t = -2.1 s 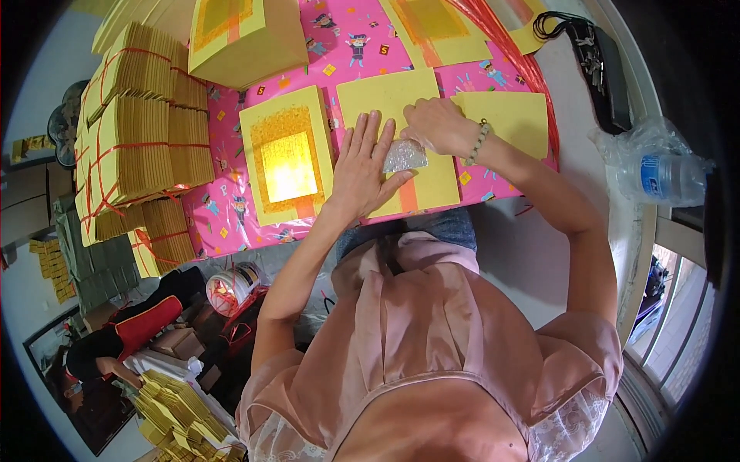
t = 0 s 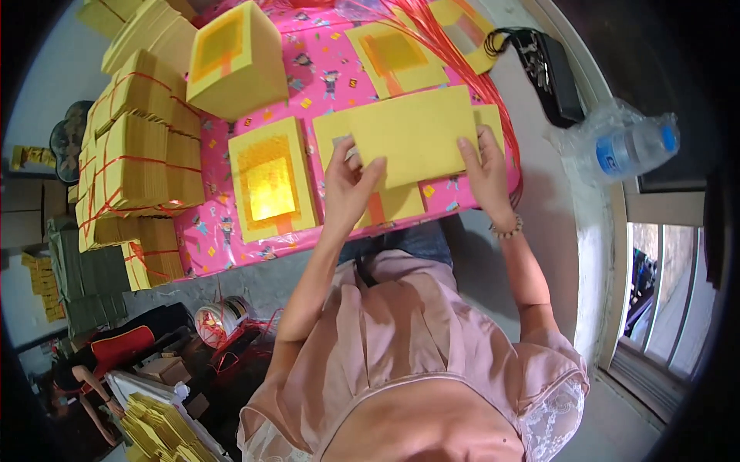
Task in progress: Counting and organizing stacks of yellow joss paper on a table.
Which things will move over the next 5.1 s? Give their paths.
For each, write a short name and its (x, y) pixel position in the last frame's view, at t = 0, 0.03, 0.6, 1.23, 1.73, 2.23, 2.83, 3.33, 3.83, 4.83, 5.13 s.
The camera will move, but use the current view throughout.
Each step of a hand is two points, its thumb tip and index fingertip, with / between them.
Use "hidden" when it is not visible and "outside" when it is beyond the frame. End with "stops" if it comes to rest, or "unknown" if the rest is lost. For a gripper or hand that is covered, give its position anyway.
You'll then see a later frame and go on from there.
yellow joss paper with silver foil: (412, 135) (421, 135) (457, 140) (457, 143) (460, 137) (472, 135) stops
yellow joss paper with silver foil: (391, 201) (391, 201) (391, 201) (391, 201) (391, 201) (350, 175) (349, 175) (350, 171) (346, 165) (346, 129) (346, 128)
left hand: (381, 159)/(367, 136) (391, 159)/(376, 137) (437, 153)/(420, 137) (440, 157)/(418, 136) (398, 170)/(387, 149) (372, 230)/(365, 213) (370, 223)/(363, 218) (367, 222)/(363, 215) (368, 214)/(361, 209) (395, 175)/(386, 138) (394, 175)/(384, 138)
right hand: (461, 139)/(459, 134) (469, 139)/(468, 135) (489, 143)/(495, 142) (487, 144)/(499, 138) (493, 140)/(498, 129) (405, 221)/(402, 202) (409, 213)/(409, 207) (408, 211)/(409, 207) (398, 209)/(399, 200) (363, 111)/(361, 105) (362, 114)/(358, 107)

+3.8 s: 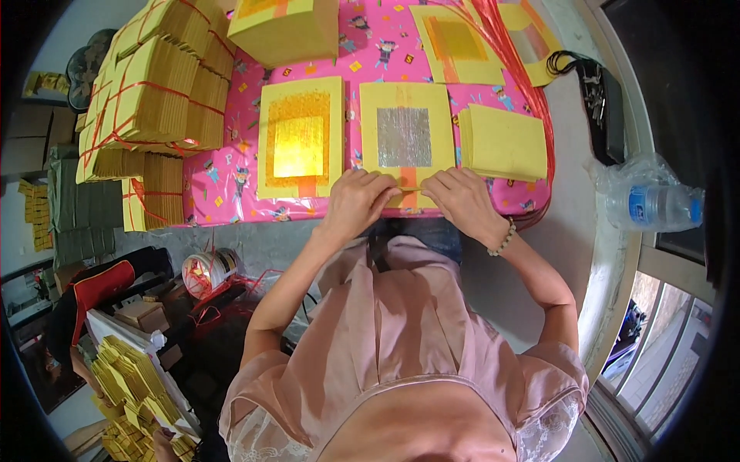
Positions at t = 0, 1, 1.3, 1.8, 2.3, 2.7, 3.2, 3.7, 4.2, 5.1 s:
yellow joss paper with silver foil: (405, 139) (409, 111) (409, 111) (409, 111) (407, 112) (408, 113) (405, 111) (402, 110) (403, 108) (403, 99)
left hand: (397, 194)/(390, 187) (430, 160)/(431, 120) stops
right hand: (428, 196)/(432, 187) (410, 88)/(408, 80) (409, 90)/(404, 82) (405, 93)/(398, 84) (403, 92)/(392, 80) (409, 92)/(400, 81) (436, 135)/(438, 125) (435, 141)/(436, 129) (423, 143)/(432, 131) (427, 129)/(426, 120)

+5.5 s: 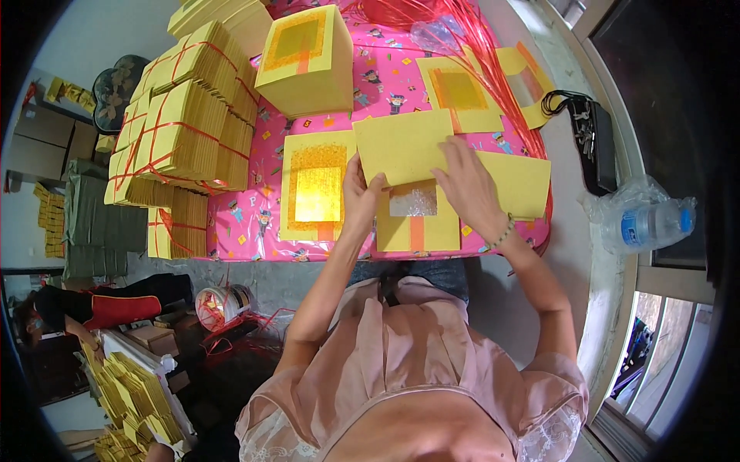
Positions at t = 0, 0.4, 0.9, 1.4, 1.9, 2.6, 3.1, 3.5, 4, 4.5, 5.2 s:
yellow joss paper with silver foil: (405, 147) (425, 161) (456, 175) (513, 181) (504, 186) stops
left hand: (385, 173)/(370, 150) (394, 191)/(378, 163) (416, 193)/(404, 167) (483, 184)/(477, 165) (476, 190)/(466, 174) (477, 193)/(461, 177) (480, 196)/(465, 168) (479, 202)/(486, 177) (456, 191)/(462, 177) (404, 249)/(402, 228) (404, 247)/(403, 239)
right hand: (437, 175)/(443, 151) (460, 174)/(472, 154) (487, 190)/(497, 176) (532, 190)/(540, 190) (525, 198)/(525, 191) (522, 205)/(535, 193) (493, 209)/(506, 181) (493, 209)/(506, 180) (504, 201)/(515, 174) (439, 254)/(438, 235) (442, 245)/(444, 239)

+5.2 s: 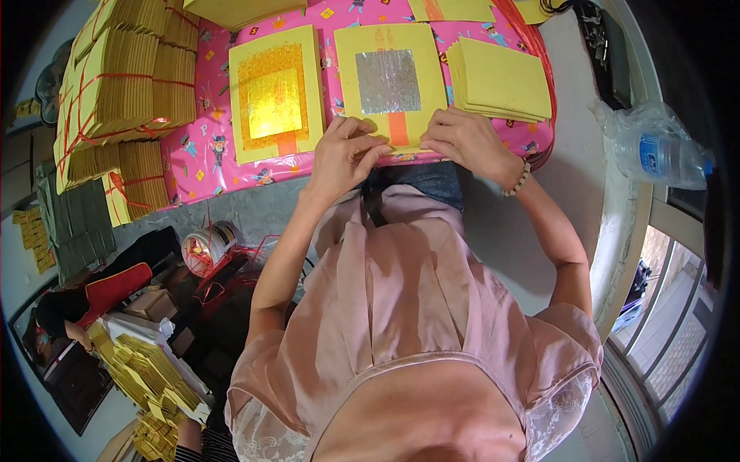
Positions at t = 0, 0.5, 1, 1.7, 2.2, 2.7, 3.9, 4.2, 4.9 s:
yellow joss paper with silver foil: (388, 85) (389, 84) (389, 83) (392, 53) (392, 55) (391, 57) (388, 60) (387, 60) (387, 53)
left hand: (385, 152)/(382, 142) (385, 146)/(381, 140) (385, 141)/(379, 134) (421, 110)/(411, 59) (419, 102)/(408, 56) (418, 103)/(408, 59) (414, 103)/(404, 60) (415, 104)/(404, 62) (407, 108)/(401, 64)
right hand: (430, 146)/(432, 140) (429, 143)/(431, 138) (421, 147)/(423, 131) (403, 33)/(409, 27) (382, 37)/(379, 28) (384, 41)/(380, 31) (391, 34)/(385, 24) (385, 46)/(372, 33) (411, 109)/(414, 74)

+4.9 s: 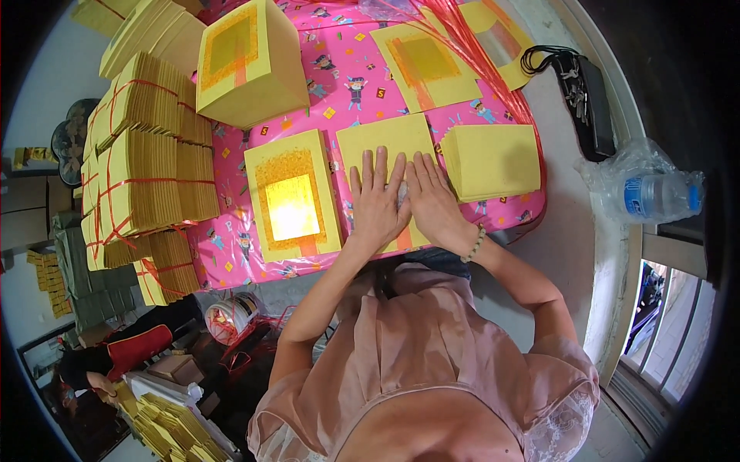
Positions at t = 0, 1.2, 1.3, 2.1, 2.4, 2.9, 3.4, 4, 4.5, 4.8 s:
yellow joss paper with silver foil: (386, 146) (386, 141) (386, 140) (419, 183) (451, 197) (481, 193) (506, 189) (492, 158) (493, 160) (494, 164)
left hand: (409, 197)/(400, 156) (386, 171)/(385, 144) (386, 171)/(385, 143) (396, 167)/(385, 132) (415, 180)/(407, 173) (439, 161)/(425, 169) (478, 152)/(468, 149) (472, 131)/(463, 125) (472, 135)/(460, 126) (475, 139)/(462, 127)
right hand: (413, 197)/(412, 163) (396, 188)/(404, 181) (395, 184)/(402, 180) (438, 196)/(430, 180) (460, 208)/(452, 193) (482, 197)/(469, 202) (528, 166)/(523, 162) (521, 160)/(521, 161) (522, 163)/(524, 163) (523, 168)/(534, 165)

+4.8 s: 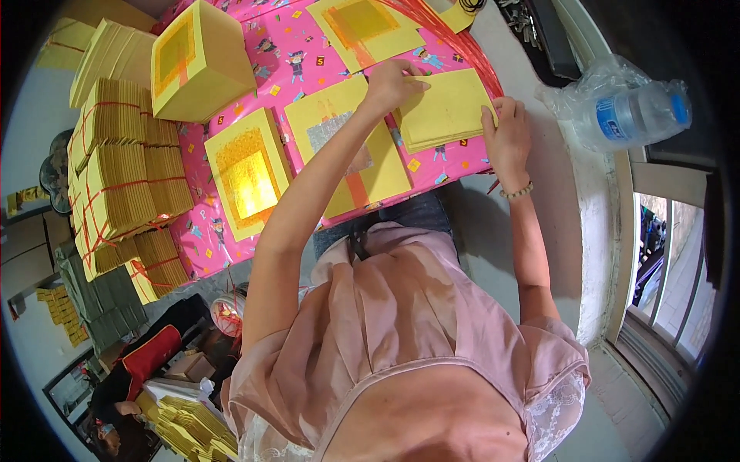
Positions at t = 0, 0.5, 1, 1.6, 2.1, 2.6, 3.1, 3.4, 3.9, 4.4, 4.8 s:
yellow joss paper with silver foil: (349, 149) (349, 149) (349, 149) (349, 149) (342, 147) (342, 148) (342, 147) (342, 147) (337, 143) (335, 115) (343, 110)
left hand: (429, 89)/(415, 80) (429, 92)/(418, 79) (369, 127)/(364, 114) (360, 208)/(350, 189) (356, 204)/(350, 200) (355, 204)/(347, 199) (354, 203)/(349, 198) (356, 205)/(349, 198) (355, 192)/(349, 184) (369, 173)/(359, 137) (376, 151)/(357, 110)
right hand: (485, 110)/(497, 105) (432, 131)/(440, 97) (439, 121)/(447, 88) (393, 198)/(385, 179) (392, 189)/(393, 182) (391, 190)/(393, 184) (390, 189)/(392, 184) (392, 187)/(394, 181) (379, 190)/(369, 167) (347, 92)/(352, 85) (340, 79)/(342, 76)

